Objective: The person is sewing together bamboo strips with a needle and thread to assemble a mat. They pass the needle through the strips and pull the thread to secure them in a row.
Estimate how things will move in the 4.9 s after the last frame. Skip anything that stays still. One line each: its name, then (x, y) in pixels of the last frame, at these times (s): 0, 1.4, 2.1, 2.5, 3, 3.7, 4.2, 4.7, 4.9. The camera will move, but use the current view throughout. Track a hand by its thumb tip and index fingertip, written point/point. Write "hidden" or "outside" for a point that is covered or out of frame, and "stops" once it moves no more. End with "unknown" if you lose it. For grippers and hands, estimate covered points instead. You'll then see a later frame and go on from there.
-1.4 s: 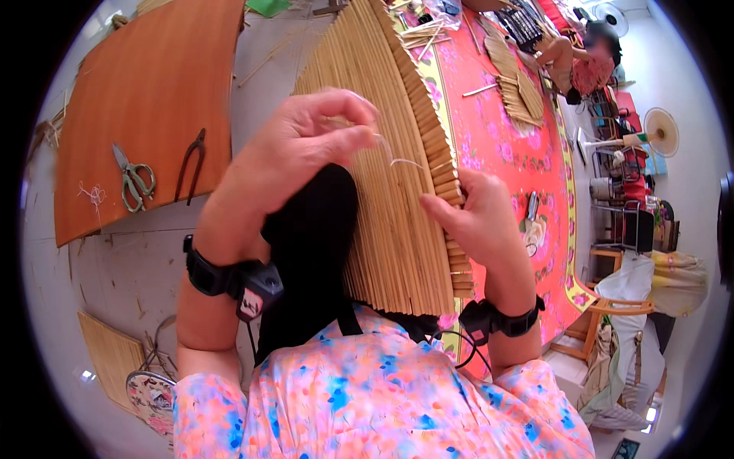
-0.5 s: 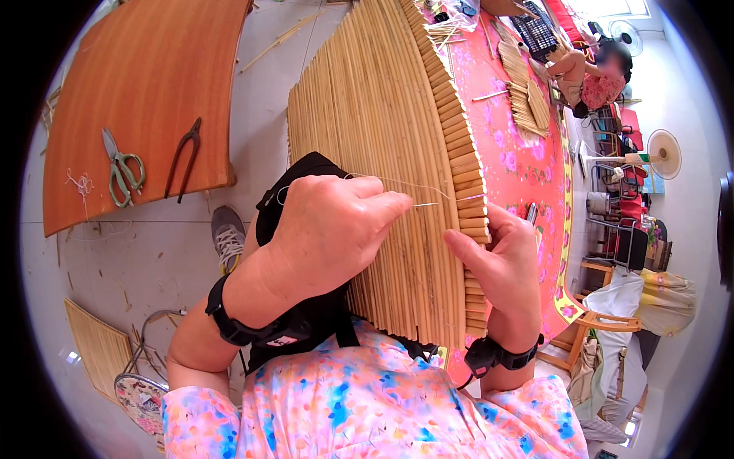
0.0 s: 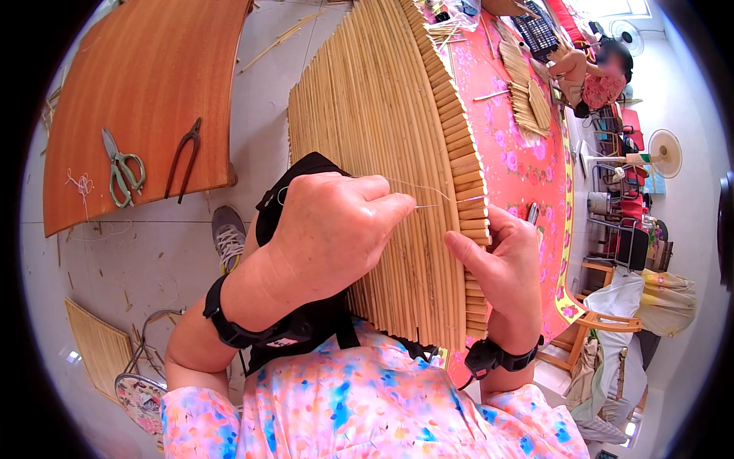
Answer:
bamboo strip mat: (390, 155) (413, 173) (418, 161) (410, 151) (433, 156) (463, 148) (434, 159) (428, 179) (431, 170)
metal sewing needle: (424, 207) (377, 206) (342, 209) (389, 204) (433, 194) (455, 191) (455, 184) (454, 177) (451, 179)
white thread: (411, 185) (378, 184) (340, 179) (361, 177) (437, 193) (438, 190) (429, 186) (427, 194) (423, 190)
left hand: (388, 214)/(405, 205) (345, 208)/(372, 197) (325, 209)/(346, 203) (340, 199)/(364, 185) (403, 199)/(437, 196) (443, 186)/(461, 176) (415, 187)/(424, 180) (454, 154)/(456, 156) (451, 153)/(451, 158)
right hand: (451, 236)/(452, 218) (432, 266)/(421, 215) (421, 246)/(424, 214) (416, 204)/(415, 200) (443, 196)/(444, 194) (428, 196)/(422, 189) (442, 182)/(441, 182) (410, 207)/(394, 211) (405, 198)/(388, 205)

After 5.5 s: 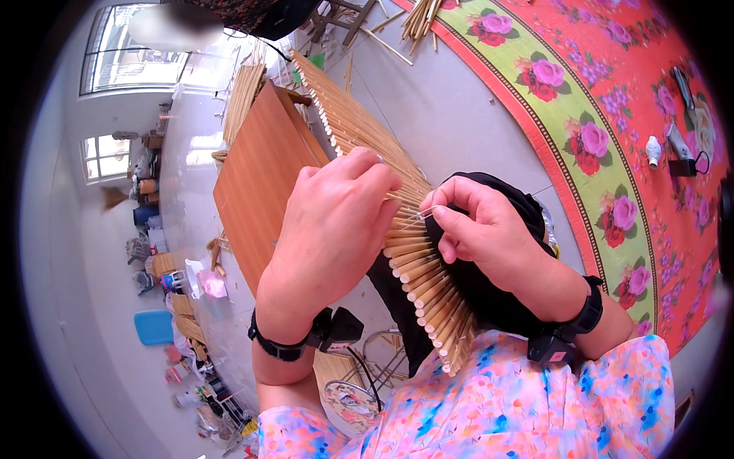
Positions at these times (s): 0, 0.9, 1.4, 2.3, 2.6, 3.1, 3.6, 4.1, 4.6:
bamboo strip mat: (407, 207) (421, 194) (411, 190) (409, 188) (414, 188) (413, 188) (404, 198) (404, 182) (399, 183)
white thread: (421, 215) (419, 217) (411, 221) (408, 215) (413, 219) (412, 224) (409, 217) (401, 218) hidden
left hand: (389, 201)/(390, 187) (400, 213)/(402, 208) (394, 216)/(396, 210) (392, 219)/(395, 206) (392, 208)/(390, 208) (394, 215)/(396, 206) (380, 210)/(383, 203) (385, 209)/(387, 207) (388, 222)/(385, 224)
right hand: (432, 210)/(427, 213) (428, 211)/(425, 213) (411, 216)/(403, 218) (411, 215)/(406, 224) (411, 222)/(407, 227) (412, 220)/(409, 226) (413, 221)/(410, 226) (405, 219)/(396, 212) (398, 224)/(398, 223)

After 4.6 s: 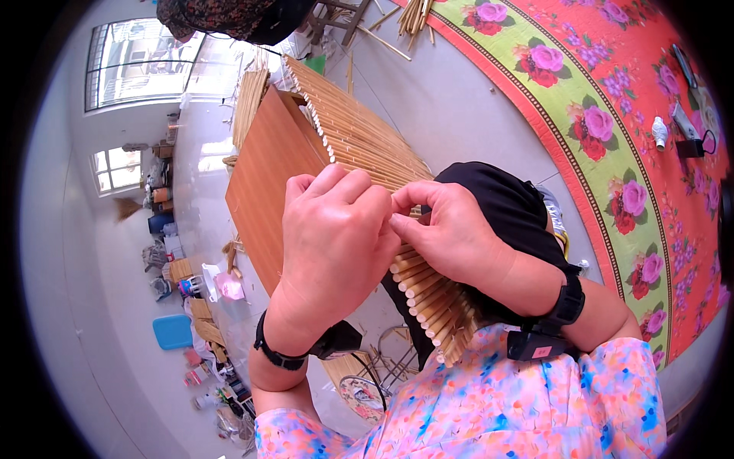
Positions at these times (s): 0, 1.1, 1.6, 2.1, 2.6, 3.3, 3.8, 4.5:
bamboo strip mat: (390, 178) (392, 198) (394, 210) (395, 200) (403, 222) (407, 217) (397, 193) (404, 203)
metal sewing needle: hidden (386, 206) (392, 203) (395, 205) (398, 207) hidden hidden (402, 211)
white thread: hidden (403, 217) (403, 212) (410, 208) (409, 210) (411, 200) (404, 212) (414, 209)
left hand: (379, 216)/(376, 219) (360, 201)/(360, 193) (373, 205)/(378, 190) (368, 196)/(378, 186) (382, 207)/(385, 199) (387, 209)/(387, 203) stops
right hand: (392, 218)/(393, 217) (408, 217)/(407, 215) (416, 205)/(413, 201) (407, 221)/(419, 221) (411, 210)/(410, 208) (426, 219)/(418, 195) (406, 218)/(402, 209) (438, 202)/(427, 179)

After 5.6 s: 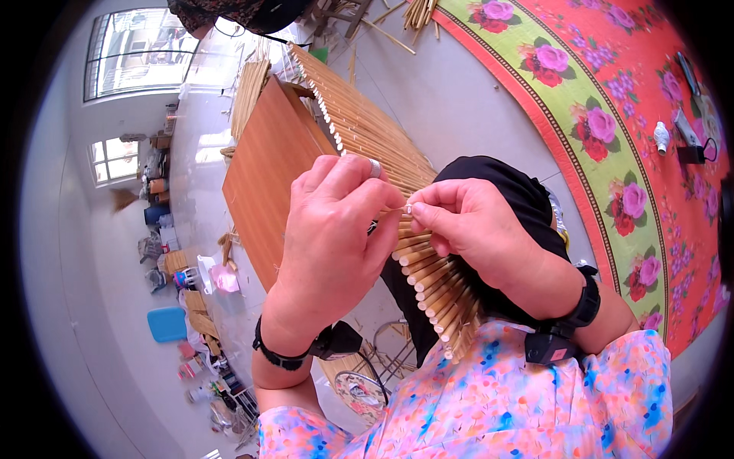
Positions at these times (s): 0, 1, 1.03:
bamboo strip mat: (401, 184) (409, 169) (409, 168)
white thread: (408, 209) (403, 195) (401, 195)
left hand: (385, 212)/(389, 197) (387, 192)/(383, 186) (385, 191)/(382, 186)

